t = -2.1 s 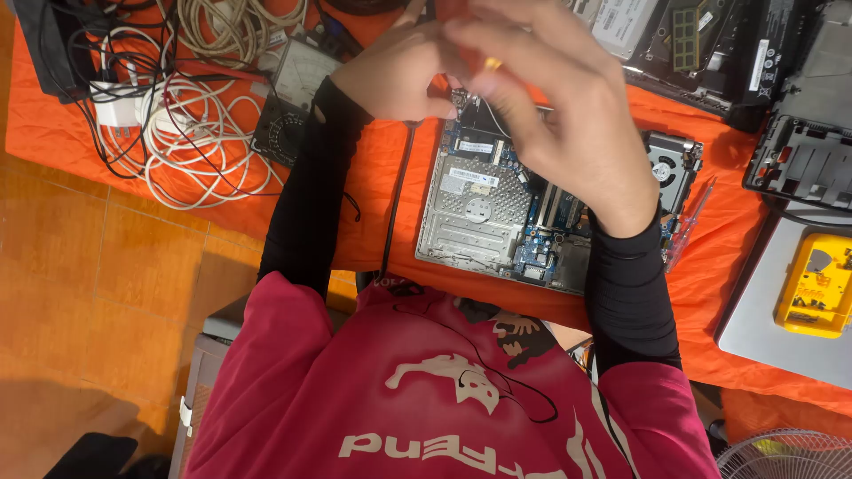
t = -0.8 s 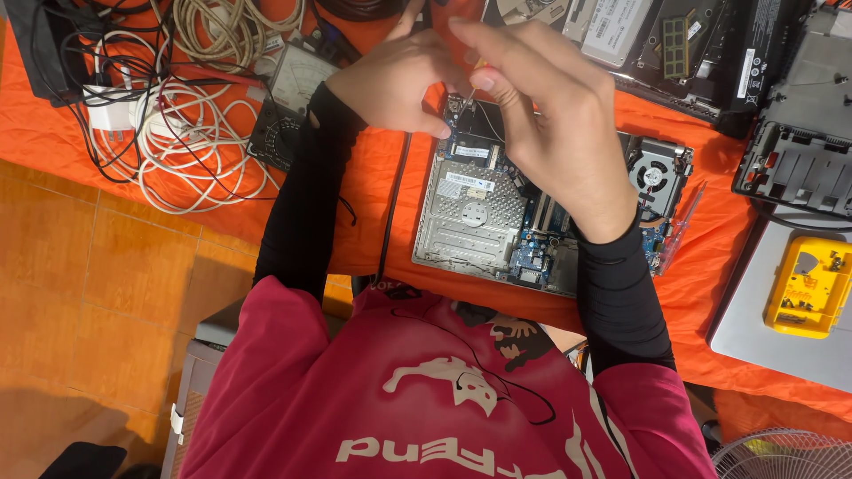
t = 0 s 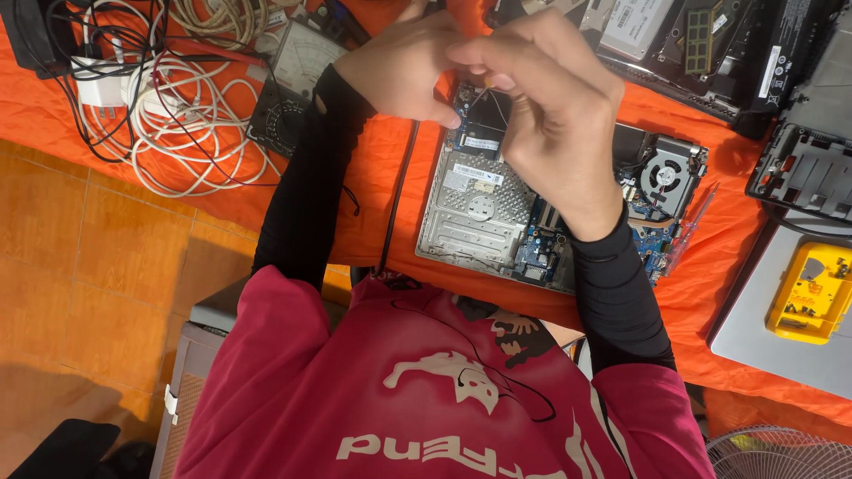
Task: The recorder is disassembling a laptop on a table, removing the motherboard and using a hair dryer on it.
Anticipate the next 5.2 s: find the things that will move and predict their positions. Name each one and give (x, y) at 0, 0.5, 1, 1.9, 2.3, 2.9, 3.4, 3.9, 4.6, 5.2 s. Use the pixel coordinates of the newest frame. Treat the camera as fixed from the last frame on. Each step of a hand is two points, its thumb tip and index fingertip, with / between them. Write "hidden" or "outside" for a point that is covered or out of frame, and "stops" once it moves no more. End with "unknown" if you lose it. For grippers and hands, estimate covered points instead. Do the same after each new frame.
screwdriver with red and yellow handle: (485, 85) (492, 80) (508, 60) (519, 63) (529, 70) (538, 48) (529, 71) (532, 58) (500, 88) (530, 78)
right hand: (514, 67)/(470, 52) (498, 55)/(483, 26) (503, 69)/(495, 20) (513, 77)/(496, 27) (510, 84)/(505, 20) (524, 64)/(512, 7) (499, 87)/(501, 42) (508, 69)/(501, 5) (492, 85)/(483, 37) (516, 93)/(495, 34)

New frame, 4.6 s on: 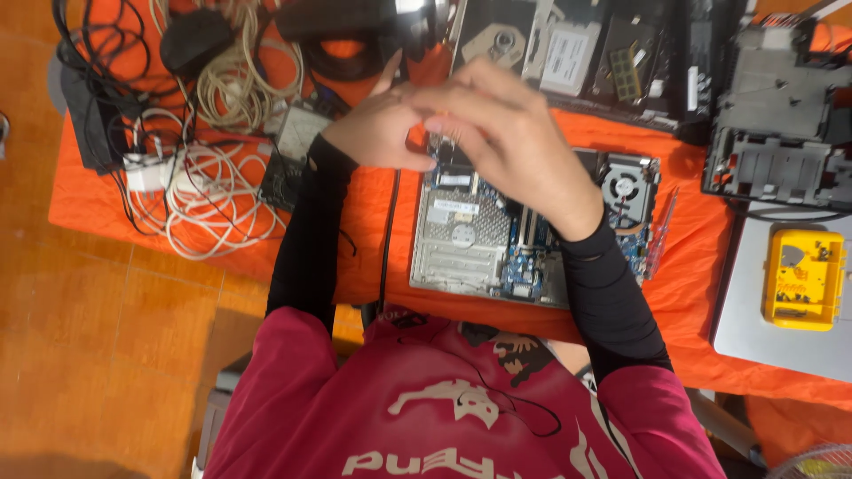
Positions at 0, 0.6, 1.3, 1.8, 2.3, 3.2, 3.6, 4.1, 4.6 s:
screwdriver with red and yellow handle: (438, 129) (454, 117) stops
right hand: (434, 128)/(416, 96) (448, 130)/(421, 92) (447, 129)/(422, 90) (448, 129)/(425, 80) (435, 145)/(421, 93) stops

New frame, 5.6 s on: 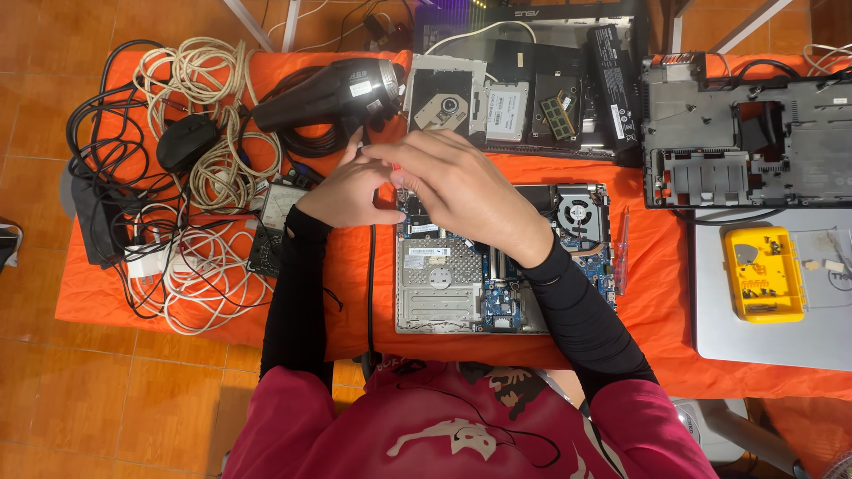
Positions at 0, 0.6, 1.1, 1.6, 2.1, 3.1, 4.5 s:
screwdriver with red and yellow handle: (397, 169) (394, 169) (393, 178) stops
left hand: (401, 222)/(401, 189) (398, 221)/(391, 188) (400, 222)/(405, 189) (402, 222)/(412, 173) (401, 221)/(407, 180) (401, 222)/(393, 202) (402, 223)/(405, 194)
right hand: (394, 178)/(369, 151) (393, 180)/(366, 152) (393, 188)/(362, 163) (390, 191)/(367, 168) (386, 195)/(365, 172) (386, 193)/(360, 164) (391, 191)/(359, 153)

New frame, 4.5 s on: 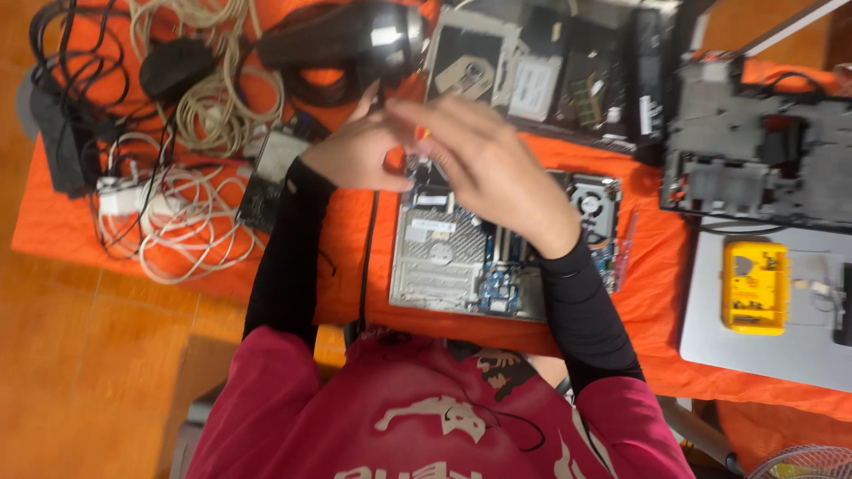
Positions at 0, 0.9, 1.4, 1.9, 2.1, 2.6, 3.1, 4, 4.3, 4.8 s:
screwdriver with red and yellow handle: (421, 136) (430, 152) (425, 146) (430, 144) (426, 146) (429, 152) hidden hidden hidden (436, 140)
right hand: (419, 149)/(393, 100) (426, 162)/(404, 130) (432, 157)/(404, 117) (429, 157)/(407, 118) (439, 159)/(407, 127) (442, 159)/(406, 126) (462, 156)/(410, 107) (450, 159)/(424, 115) (438, 165)/(401, 137) (425, 152)/(413, 125)

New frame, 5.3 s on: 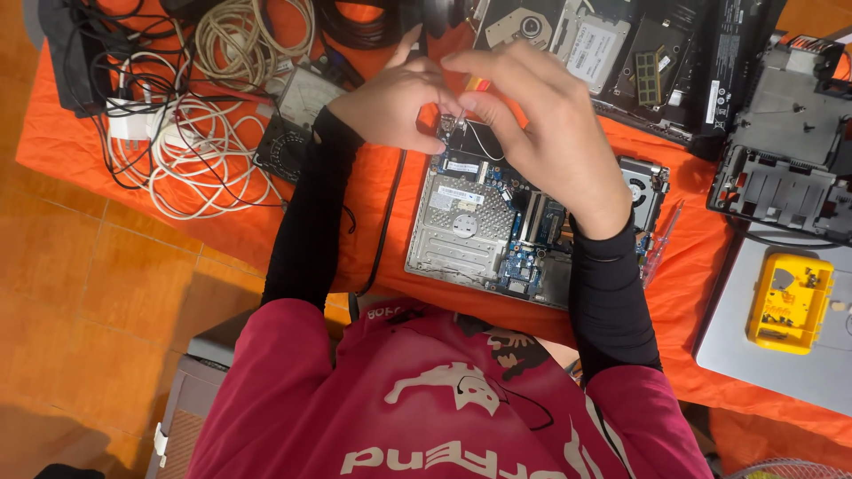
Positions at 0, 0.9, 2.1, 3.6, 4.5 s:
screwdriver with red and yellow handle: (471, 87) (475, 85) (579, 63) outside outside
left hand: (440, 149)/(457, 118) (440, 150)/(455, 120) (464, 76)/(482, 69) (449, 208)/(438, 176) (464, 203)/(459, 176)
right hand: (464, 104)/(461, 68) (473, 104)/(458, 59) (611, 39)/(613, 33) outside outside

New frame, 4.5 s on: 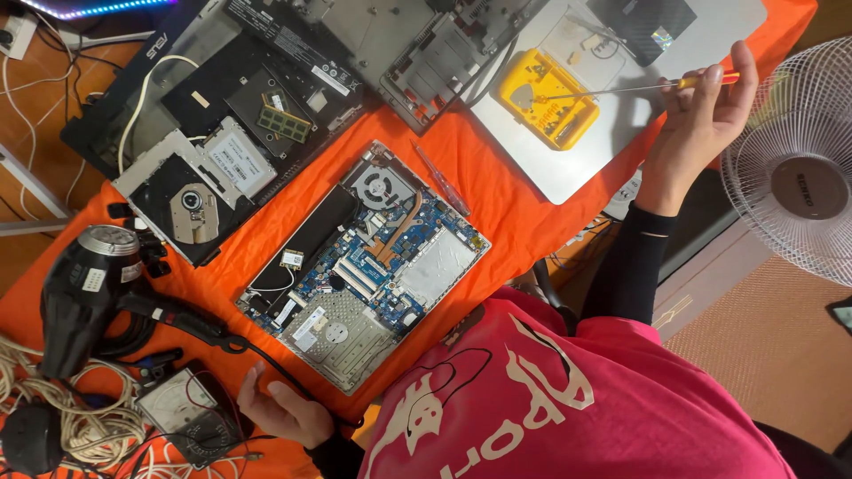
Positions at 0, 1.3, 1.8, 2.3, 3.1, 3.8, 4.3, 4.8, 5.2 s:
screwdriver with red and yellow handle: (652, 88) (652, 81) (643, 80) (571, 123) (445, 198) (415, 208) stops
left hand: (269, 384)/(253, 372) (278, 380)/(265, 370) (276, 379)/(261, 369) (232, 330)/(178, 304) (193, 314)/(177, 292) (246, 321)/(214, 312) (244, 313)/(220, 305) stops

